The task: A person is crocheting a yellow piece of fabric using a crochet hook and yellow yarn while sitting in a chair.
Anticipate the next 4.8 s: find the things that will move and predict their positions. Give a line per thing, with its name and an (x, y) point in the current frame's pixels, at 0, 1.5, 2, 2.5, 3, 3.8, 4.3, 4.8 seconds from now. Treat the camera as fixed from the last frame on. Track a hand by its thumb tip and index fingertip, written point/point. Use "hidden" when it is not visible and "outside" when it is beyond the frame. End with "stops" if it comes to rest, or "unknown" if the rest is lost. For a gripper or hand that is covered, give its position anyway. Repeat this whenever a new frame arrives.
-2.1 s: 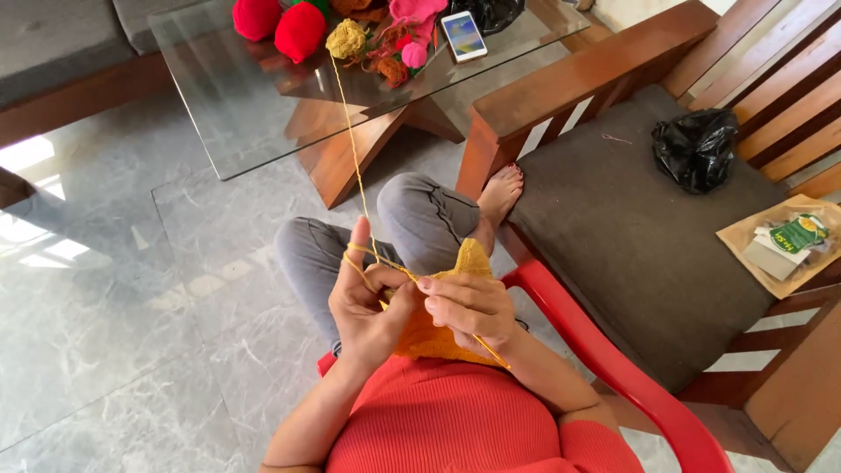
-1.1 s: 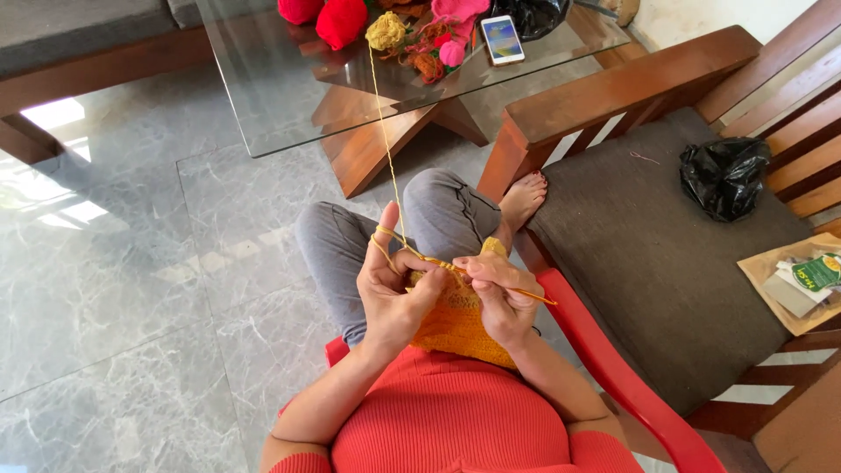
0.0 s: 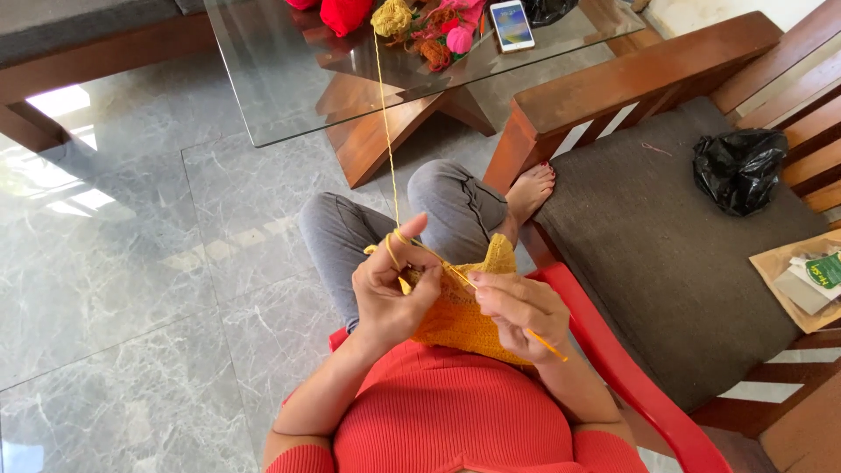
orange crochet hook: (499, 306) (471, 280) (470, 281) (499, 268) (499, 307) (498, 322) (526, 297) (532, 278)
left hand: (439, 272)/(420, 218) (456, 278)/(403, 206) (452, 274)/(385, 211) (458, 274)/(405, 200) (441, 269)/(412, 205) (439, 271)/(418, 209) (444, 272)/(425, 216) (450, 276)/(437, 222)
right hand: (488, 302)/(473, 296) (463, 277)/(455, 273) (456, 273)/(449, 273) (497, 267)/(477, 262) (485, 312)/(468, 295) (481, 331)/(474, 306) (526, 302)/(504, 288) (538, 277)/(518, 274)

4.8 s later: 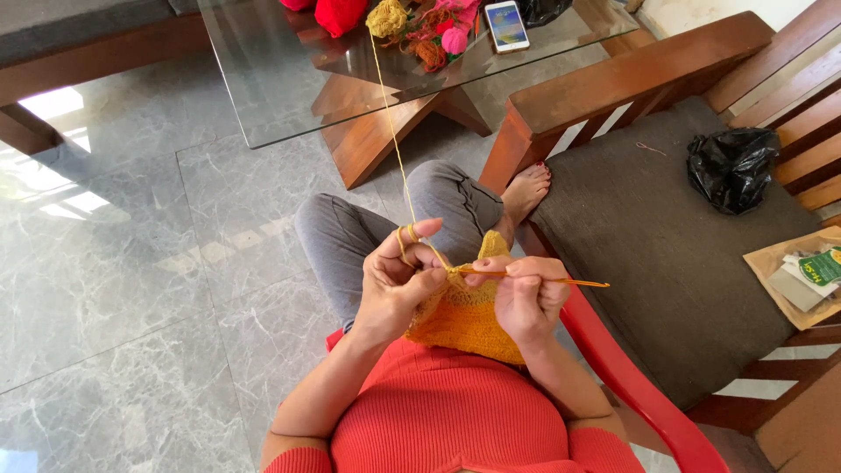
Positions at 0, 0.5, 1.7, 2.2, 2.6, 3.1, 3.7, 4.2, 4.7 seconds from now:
orange crochet hook: (528, 277) (522, 282) (515, 276) (503, 301) (523, 294) (458, 270) (468, 294) (515, 254) (511, 269)
yellow crocheted fabric: (465, 311) (465, 318) (467, 314) (475, 317) (514, 320) (495, 313) (483, 318) (480, 317) (466, 320)
left hand: (446, 276)/(433, 222) (453, 298)/(451, 228) (464, 307)/(452, 219) (471, 295)/(453, 218) (477, 296)/(481, 283) (441, 277)/(434, 273) (446, 269)/(378, 202) (452, 301)/(413, 202) (448, 295)/(418, 208)
right hand: (534, 276)/(514, 274) (522, 286)/(502, 279) (513, 278)/(492, 277) (475, 294)/(469, 289) (487, 294)/(489, 272) (529, 301)/(536, 246) (454, 281)/(442, 273) (512, 249)/(493, 249) (475, 271)/(461, 267)

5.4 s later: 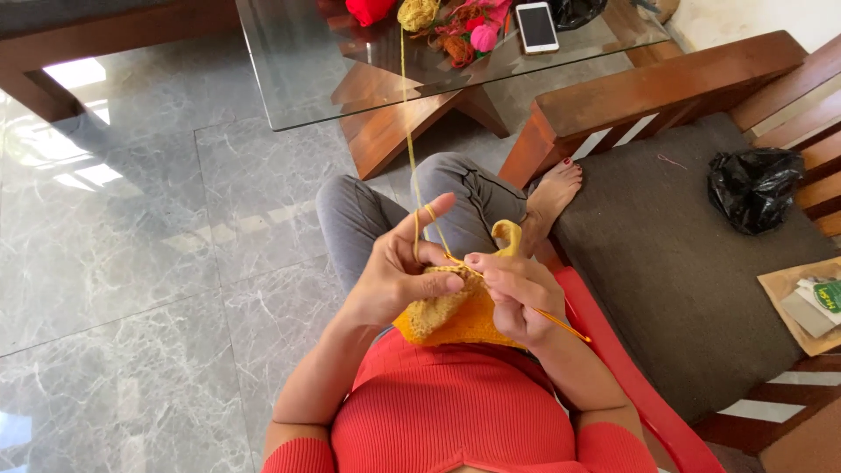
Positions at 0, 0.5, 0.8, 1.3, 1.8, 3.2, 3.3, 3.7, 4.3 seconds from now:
orange crochet hook: (520, 301) (513, 289) (493, 273) (536, 295) (519, 283) (549, 298) (552, 297) (543, 298) (539, 280)
yellow crocheted fabric: (457, 307) (461, 307) (465, 305) (464, 305) (467, 309) (469, 308) (471, 307) (470, 310) (471, 318)
left hand: (460, 290)/(447, 200) (469, 286)/(455, 207) (471, 269)/(450, 203) (458, 269)/(451, 217) (470, 286)/(465, 224) (457, 273)/(456, 238) (455, 277)/(455, 246) (468, 285)/(467, 235) (444, 291)/(461, 256)
right hand: (484, 287)/(486, 277) (465, 271)/(470, 264) (485, 271)/(469, 264) (508, 281)/(494, 268) (487, 275)/(481, 267) (533, 290)/(523, 278) (532, 289)/(519, 277) (523, 293)/(513, 281) (537, 281)/(520, 278)

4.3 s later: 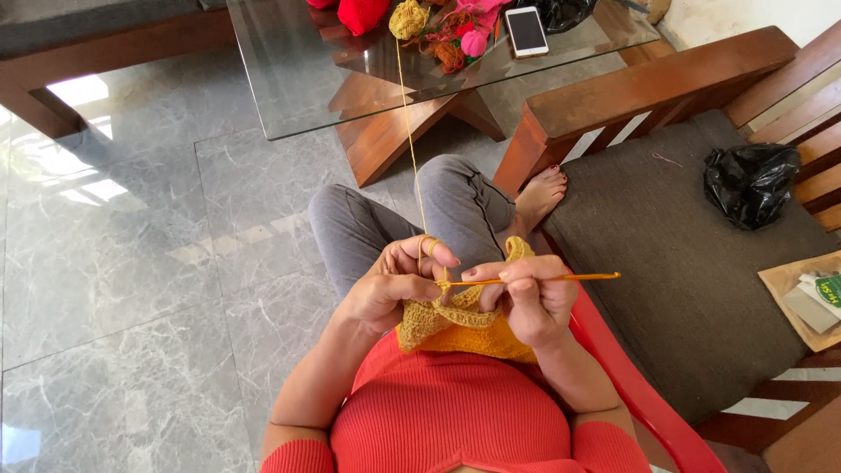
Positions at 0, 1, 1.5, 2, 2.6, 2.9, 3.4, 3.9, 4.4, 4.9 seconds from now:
orange crochet hook: (530, 280) (552, 247) (503, 292) (525, 248) (531, 254) (535, 262) (482, 302) (529, 306) (530, 276) (483, 291)
yellow crocheted fabric: (464, 319) (467, 308) (457, 325) (463, 315) (460, 318) (460, 318) (446, 321) (454, 315) (463, 312) (453, 323)
left hand: (437, 293)/(453, 258) (420, 268)/(418, 281) (487, 301)/(447, 202) (472, 286)/(446, 202) (466, 291)/(447, 209) (461, 285)/(448, 213) (464, 285)/(435, 207) (449, 277)/(437, 216) (465, 293)/(442, 210) (461, 278)/(418, 209)
right hand: (528, 280)/(512, 278) (543, 241)/(529, 240) (486, 285)/(483, 280) (526, 244)/(512, 240) (521, 249)/(511, 248) (521, 257)/(510, 257) (464, 289)/(458, 286) (505, 281)/(471, 275) (499, 267)/(489, 264) (470, 283)/(462, 281)

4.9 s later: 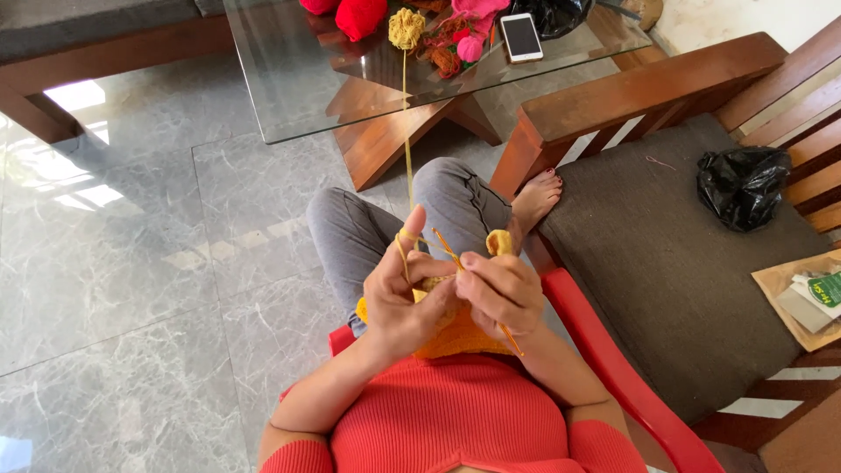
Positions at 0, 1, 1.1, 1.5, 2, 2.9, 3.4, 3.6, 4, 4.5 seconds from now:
orange crochet hook: (478, 292) (525, 277) (507, 280) (555, 268) (496, 296) (535, 291) (535, 301) (523, 313) stops
left hand: (456, 279)/(414, 211) (445, 284)/(443, 230) (455, 292)/(449, 234) (425, 257)/(418, 282) (467, 288)/(432, 218) (453, 280)/(441, 223) (455, 296)/(449, 231) (453, 294)/(448, 236) (444, 295)/(449, 245) (439, 297)/(447, 251)
right hand: (465, 284)/(458, 282) (512, 273)/(503, 267) (490, 272)/(481, 270) (556, 266)/(546, 261) (464, 282)/(466, 279) (512, 285)/(503, 270) (509, 295)/(502, 283) (491, 307)/(492, 299) (503, 312)/(495, 299) (503, 315)/(498, 307)

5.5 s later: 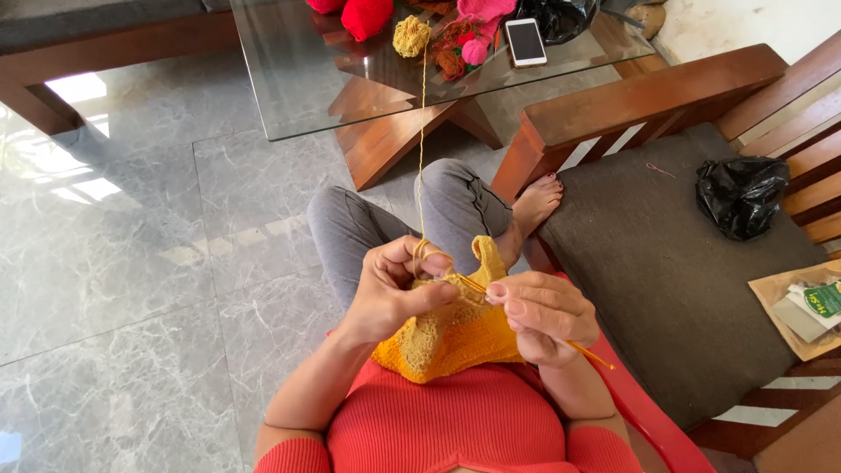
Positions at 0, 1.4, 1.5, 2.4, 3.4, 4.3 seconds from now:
orange crochet hook: (534, 319) (509, 277) (512, 275) (486, 296) (534, 294) (500, 292)
left hand: (456, 294)/(445, 267) (464, 293)/(434, 275) (463, 295)/(435, 275) (465, 280)/(412, 201) (444, 299)/(439, 206) (461, 288)/(435, 211)
right hand: (510, 316)/(506, 312) (504, 277)/(489, 267) (512, 272)/(494, 264) (474, 276)/(456, 273) (528, 298)/(508, 284) (479, 281)/(472, 269)

